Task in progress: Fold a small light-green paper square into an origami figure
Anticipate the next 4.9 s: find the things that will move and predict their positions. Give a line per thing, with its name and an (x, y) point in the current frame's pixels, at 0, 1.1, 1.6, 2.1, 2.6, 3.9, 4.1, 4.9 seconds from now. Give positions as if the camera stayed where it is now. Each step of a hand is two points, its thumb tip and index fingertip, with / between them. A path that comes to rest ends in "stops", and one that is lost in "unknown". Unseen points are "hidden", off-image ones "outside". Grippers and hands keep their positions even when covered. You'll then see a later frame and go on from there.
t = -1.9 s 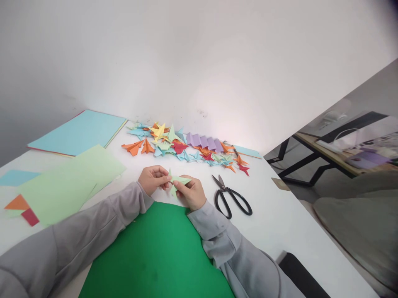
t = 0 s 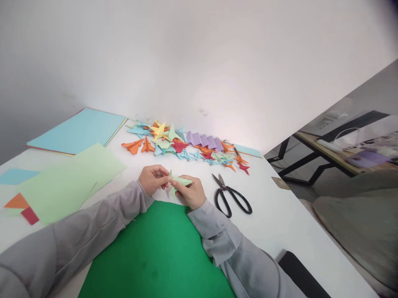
left hand: (177, 179)/(168, 176) (177, 177)/(170, 174) (178, 179)/(169, 174) (177, 179)/(169, 177) (177, 181)/(171, 175) (177, 178)/(171, 173) (177, 178)/(172, 176) (175, 171)/(169, 174)

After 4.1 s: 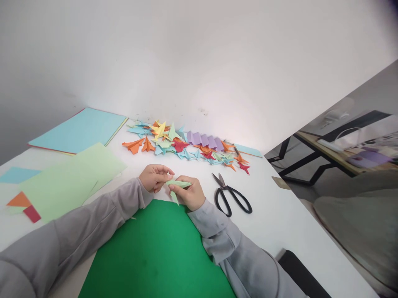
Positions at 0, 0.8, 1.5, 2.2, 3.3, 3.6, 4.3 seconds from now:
left hand: (177, 177)/(173, 175) (175, 170)/(170, 173) (172, 170)/(168, 178) (169, 161)/(170, 174) (179, 179)/(172, 177) (175, 171)/(170, 172) (176, 180)/(175, 172)
right hand: (169, 185)/(172, 189) (171, 183)/(175, 187) (169, 183)/(174, 188) (169, 183)/(173, 188) (171, 183)/(174, 188) (176, 177)/(174, 185) (174, 180)/(173, 184)

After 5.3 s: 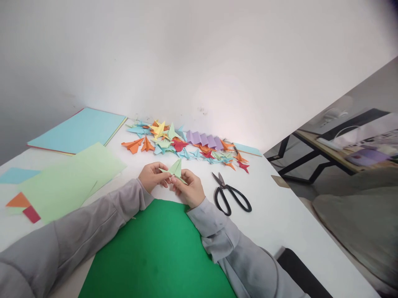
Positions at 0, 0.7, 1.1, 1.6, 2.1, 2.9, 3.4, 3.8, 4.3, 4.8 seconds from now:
left hand: (175, 174)/(167, 170) (177, 176)/(170, 176) (175, 172)/(168, 168) (173, 169)/(164, 166) (177, 175)/(168, 171) (168, 164)/(169, 166) (178, 179)/(177, 170) (175, 172)/(174, 169) (174, 175)/(172, 168) (173, 175)/(172, 167)
right hand: (171, 179)/(174, 177) (174, 177)/(176, 184) (182, 170)/(179, 179) (183, 172)/(178, 165) (174, 178)/(175, 173) (176, 178)/(178, 173) (178, 174)/(181, 171) (175, 178)/(176, 177) (177, 183)/(171, 182) (177, 175)/(175, 172)

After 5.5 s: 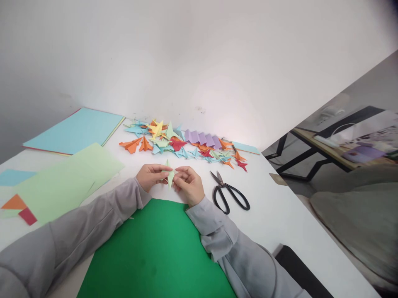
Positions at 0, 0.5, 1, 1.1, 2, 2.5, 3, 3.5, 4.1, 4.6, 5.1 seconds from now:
left hand: (172, 175)/(172, 170) (173, 177)/(174, 172) (174, 184)/(176, 173) (174, 184)/(175, 173) (176, 179)/(174, 174) (174, 182)/(167, 177) (173, 179)/(162, 172) (174, 178)/(166, 172) (173, 179)/(165, 172) (174, 181)/(167, 170) (176, 183)/(169, 176)
right hand: (174, 177)/(176, 171) (173, 178)/(174, 176) (175, 178)/(176, 175) (174, 179)/(175, 174) (175, 177)/(175, 175) (173, 176)/(176, 175) (173, 175)/(174, 180) stops

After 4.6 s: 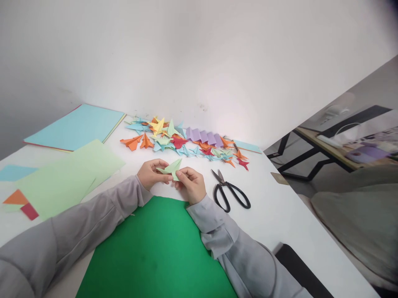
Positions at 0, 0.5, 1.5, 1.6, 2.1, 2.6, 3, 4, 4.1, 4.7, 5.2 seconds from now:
left hand: (175, 178)/(168, 168) (177, 180)/(170, 173) (177, 179)/(171, 175) (177, 179)/(171, 174) (176, 182)/(171, 173) (178, 182)/(171, 177) (178, 184)/(172, 177) (172, 170)/(169, 170) (172, 169)/(169, 169) (174, 176)/(169, 172) (176, 182)/(171, 173)

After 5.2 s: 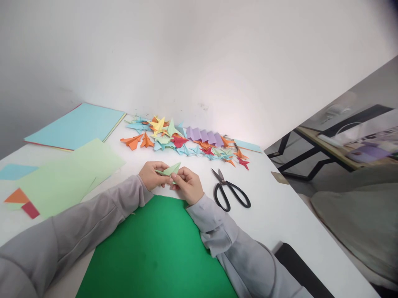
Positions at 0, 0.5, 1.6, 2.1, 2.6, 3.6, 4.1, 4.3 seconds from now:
left hand: (177, 182)/(172, 173) (177, 182)/(172, 173) (177, 185)/(171, 171) (175, 176)/(171, 170) (174, 171)/(174, 167) (174, 172)/(173, 170) stops
right hand: (171, 174)/(175, 178) (173, 174)/(178, 180) (175, 171)/(175, 179) (174, 173)/(177, 171) (176, 172)/(178, 171) (180, 173)/(178, 171) (175, 172)/(175, 172) (174, 172)/(174, 173)

